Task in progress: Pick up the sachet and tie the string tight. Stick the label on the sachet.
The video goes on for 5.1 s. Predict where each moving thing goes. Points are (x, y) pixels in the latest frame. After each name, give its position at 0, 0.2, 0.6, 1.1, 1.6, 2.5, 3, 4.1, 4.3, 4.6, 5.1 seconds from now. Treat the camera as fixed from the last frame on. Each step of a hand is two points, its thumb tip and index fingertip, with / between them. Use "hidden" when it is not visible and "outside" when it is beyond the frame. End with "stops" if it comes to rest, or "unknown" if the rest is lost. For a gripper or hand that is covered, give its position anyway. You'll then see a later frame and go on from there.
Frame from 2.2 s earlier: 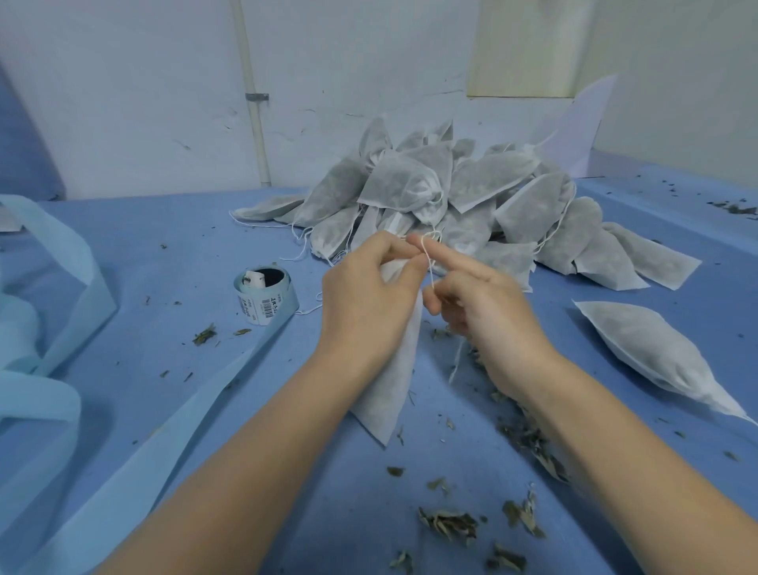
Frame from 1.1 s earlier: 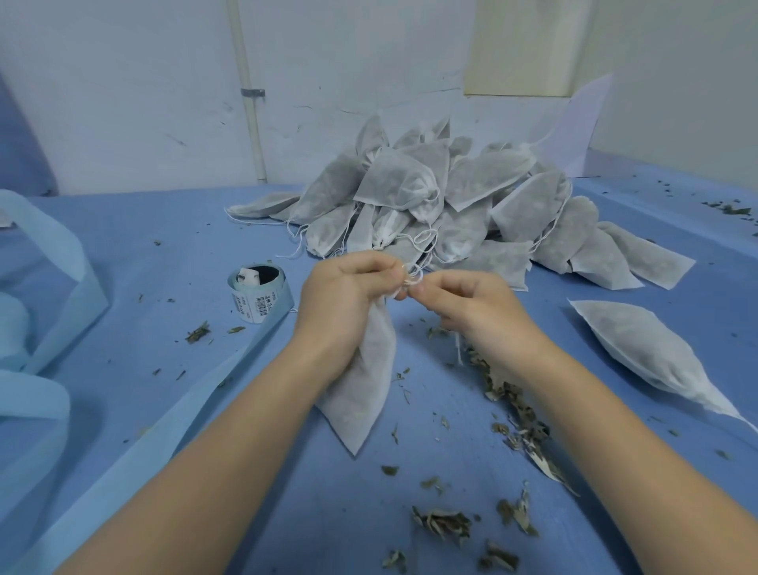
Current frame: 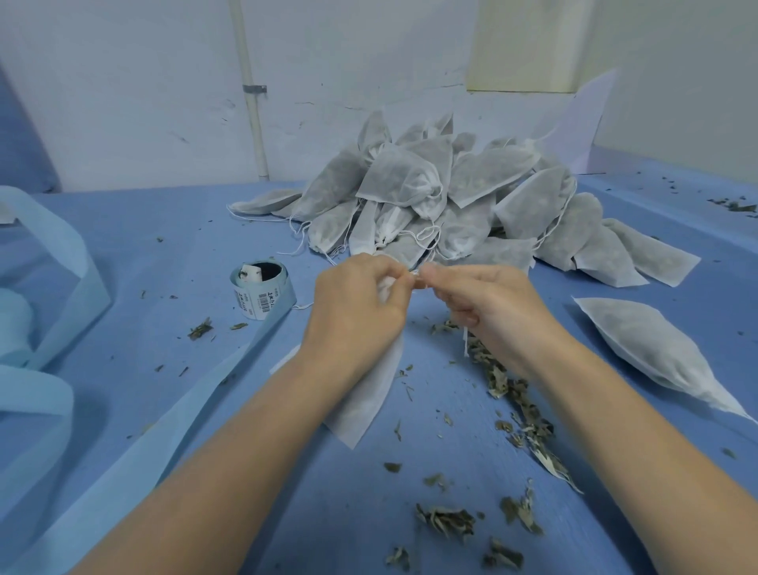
white drawstring sachet: (367, 379) (369, 380) (382, 376) (395, 381) (393, 380) (435, 356) (425, 302) (247, 216) (242, 236) (254, 239) (258, 241)
left hand: (410, 270)/(415, 277) (410, 271)/(418, 283) (418, 268)/(416, 288) (420, 263)/(415, 262) (413, 259)/(425, 266) (428, 240)/(423, 255) (426, 285)/(430, 285) (219, 194)/(215, 218) (215, 211)/(203, 231) (228, 217)/(219, 233) (230, 221)/(219, 239)
right hand: (418, 269)/(410, 286) (419, 276)/(413, 278) (420, 280)/(407, 282) (425, 274)/(422, 278) (422, 266)/(416, 266) (468, 238)/(475, 246) (462, 242)/(465, 245) (322, 290)/(318, 263) (275, 298)/(285, 257) (256, 294)/(266, 279) (259, 314)/(281, 269)

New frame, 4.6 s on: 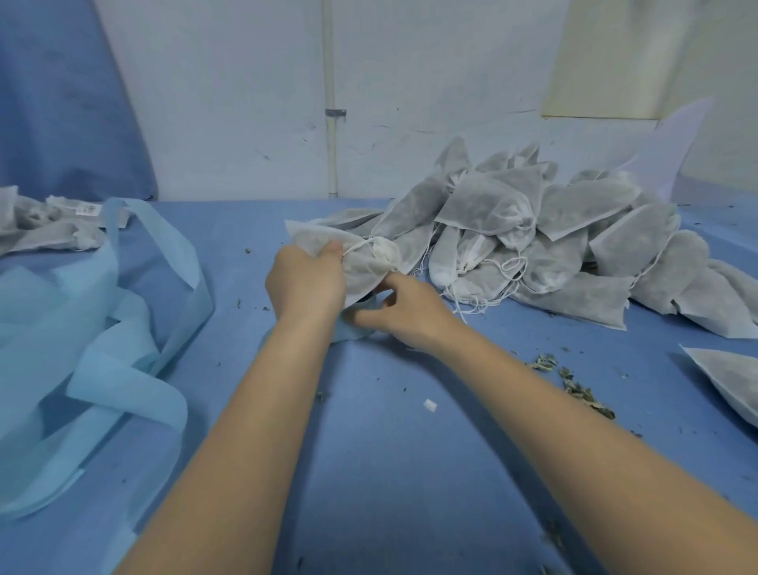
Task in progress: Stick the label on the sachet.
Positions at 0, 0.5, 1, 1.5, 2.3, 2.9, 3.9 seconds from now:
white drawstring sachet: (349, 261) (353, 263) (356, 265) (357, 266) (403, 252) (421, 269) (412, 274)
label roll with trailing blue backing strip: (353, 321) (363, 320) (364, 324) (365, 325) (376, 321) stops
white barcode label: hidden hidden (378, 322) (390, 307) (413, 276) (437, 259) (409, 264)
left hand: (330, 240)/(317, 253) (331, 243)/(316, 259) (335, 243)/(320, 262) (338, 246)/(321, 264) (410, 252)/(409, 254) (435, 291)/(442, 272) (404, 237)/(407, 255)
right hand: (348, 314)/(356, 300) (351, 335)/(370, 292) (373, 322)/(379, 312) (367, 326)/(380, 332) (409, 282)/(428, 274) (430, 264)/(452, 246) (414, 268)/(441, 251)

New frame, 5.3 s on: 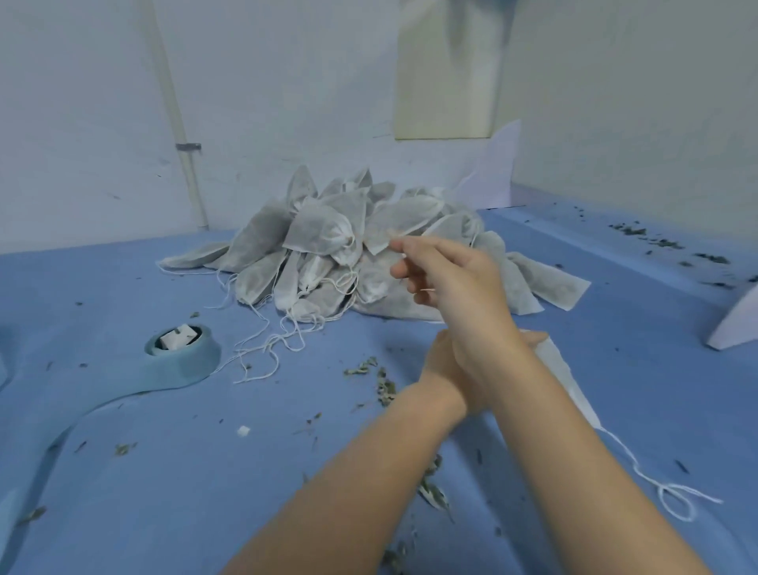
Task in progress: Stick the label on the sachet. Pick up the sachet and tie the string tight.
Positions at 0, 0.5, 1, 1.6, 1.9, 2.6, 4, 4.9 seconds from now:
white drawstring sachet: hidden hidden (215, 388) (177, 399) (168, 401) (129, 402) (122, 412) (128, 417)
right hand: (400, 245)/(386, 250) (358, 245)/(342, 254) (312, 266)/(298, 312) (311, 311)/(333, 350) (327, 297)/(345, 347) (309, 336)/(290, 299) (293, 339)/(299, 353) (294, 331)/(290, 336)

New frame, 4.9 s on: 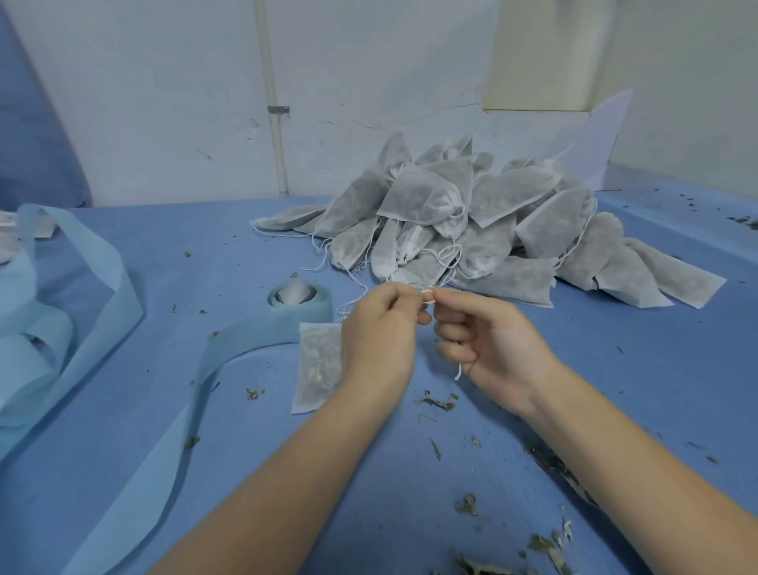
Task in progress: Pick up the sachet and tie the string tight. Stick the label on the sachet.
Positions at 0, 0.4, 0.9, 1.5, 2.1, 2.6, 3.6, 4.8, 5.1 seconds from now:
white drawstring sachet: (327, 362) (332, 364) (333, 364) (429, 369) (473, 359) (460, 320) (316, 255) (279, 265) (277, 266)
left hand: (415, 292)/(428, 304) (427, 284)/(434, 279) (412, 286)/(417, 292) (423, 273)/(435, 284) (422, 280)/(423, 281) (420, 298)/(438, 298) (298, 238)/(301, 253) (263, 241)/(247, 262) (255, 242)/(243, 265)
right hand: (429, 297)/(423, 302) (434, 293)/(434, 301) (435, 288)/(426, 296) (435, 279)/(431, 295) (466, 251)/(465, 253) (476, 251)/(476, 254) (383, 305)/(381, 282) (319, 327)/(315, 306) (316, 318)/(318, 303)

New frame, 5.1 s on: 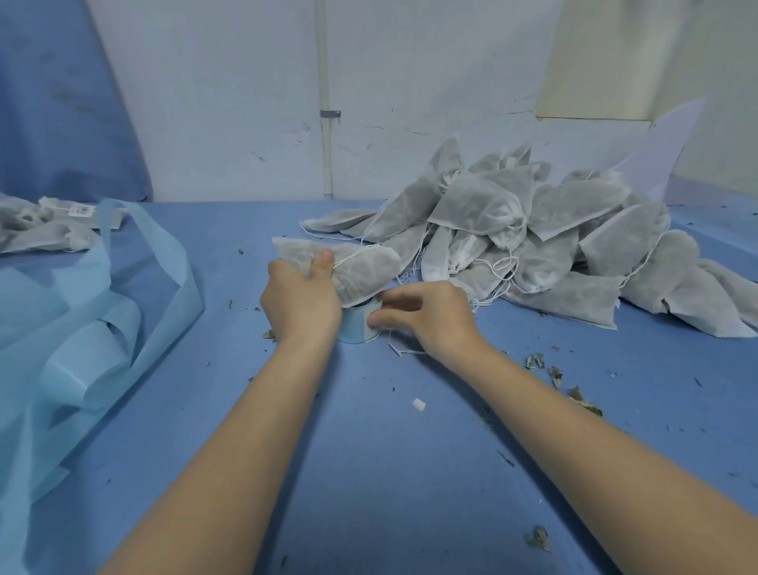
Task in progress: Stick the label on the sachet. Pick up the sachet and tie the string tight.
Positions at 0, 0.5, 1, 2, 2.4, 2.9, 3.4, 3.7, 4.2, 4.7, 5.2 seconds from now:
white drawstring sachet: (346, 272) (350, 271) (385, 260) (452, 280) (454, 290) (418, 277) outside outside hidden hidden hidden
white drawstring sachet: (476, 204) (476, 204) (476, 204) (476, 204) (476, 204) (476, 204) (476, 204) (476, 204) (491, 201) (480, 206) (429, 281)
white barcode label: (372, 322) hidden hidden (445, 283) (440, 290) (416, 271) hidden hidden hidden hidden hidden
left hand: (316, 245)/(301, 266) (320, 246)/(303, 266) (367, 238)/(353, 251) (443, 300)/(436, 261) (431, 255)/(437, 273) (401, 245)/(407, 262) (354, 231)/(374, 235) (438, 289)/(463, 299) (492, 232)/(501, 184) (520, 219)/(505, 203) (532, 267)/(518, 256)
right hand: (369, 323)/(372, 308) (360, 331)/(377, 334) (391, 301)/(408, 290) (441, 252)/(447, 240) (436, 275)/(433, 251) (424, 285)/(442, 268) (303, 172)/(280, 202) (389, 230)/(374, 239) (556, 251)/(555, 250) (572, 248)/(561, 244) (534, 266)/(516, 256)

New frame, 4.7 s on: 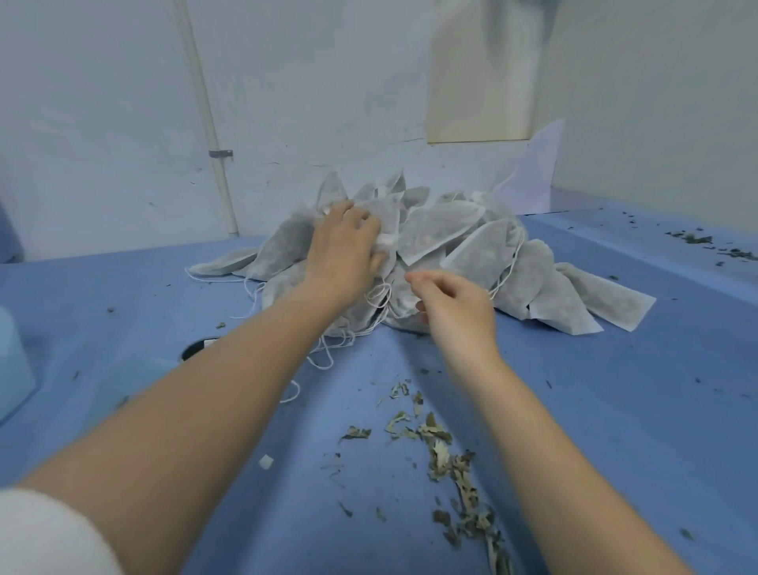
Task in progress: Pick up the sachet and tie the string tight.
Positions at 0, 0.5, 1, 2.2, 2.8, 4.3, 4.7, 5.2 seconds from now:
white drawstring sachet: (349, 237) (272, 327) (247, 451) (250, 450) (254, 455) (190, 441) (197, 456) (188, 462)
left hand: (381, 247)/(368, 233) (364, 301)/(347, 291) (338, 333)/(327, 329) (314, 329)/(314, 336) (305, 324)/(310, 337) (304, 332)/(313, 342) (302, 328)/(311, 355) (297, 337)/(305, 322)
right hand: (414, 274)/(403, 271) (373, 297)/(357, 289) (352, 329)/(339, 329) (343, 327)/(335, 322) (321, 357)/(281, 319) (312, 346)/(306, 350) (312, 341)/(306, 352) (320, 329)/(314, 339)

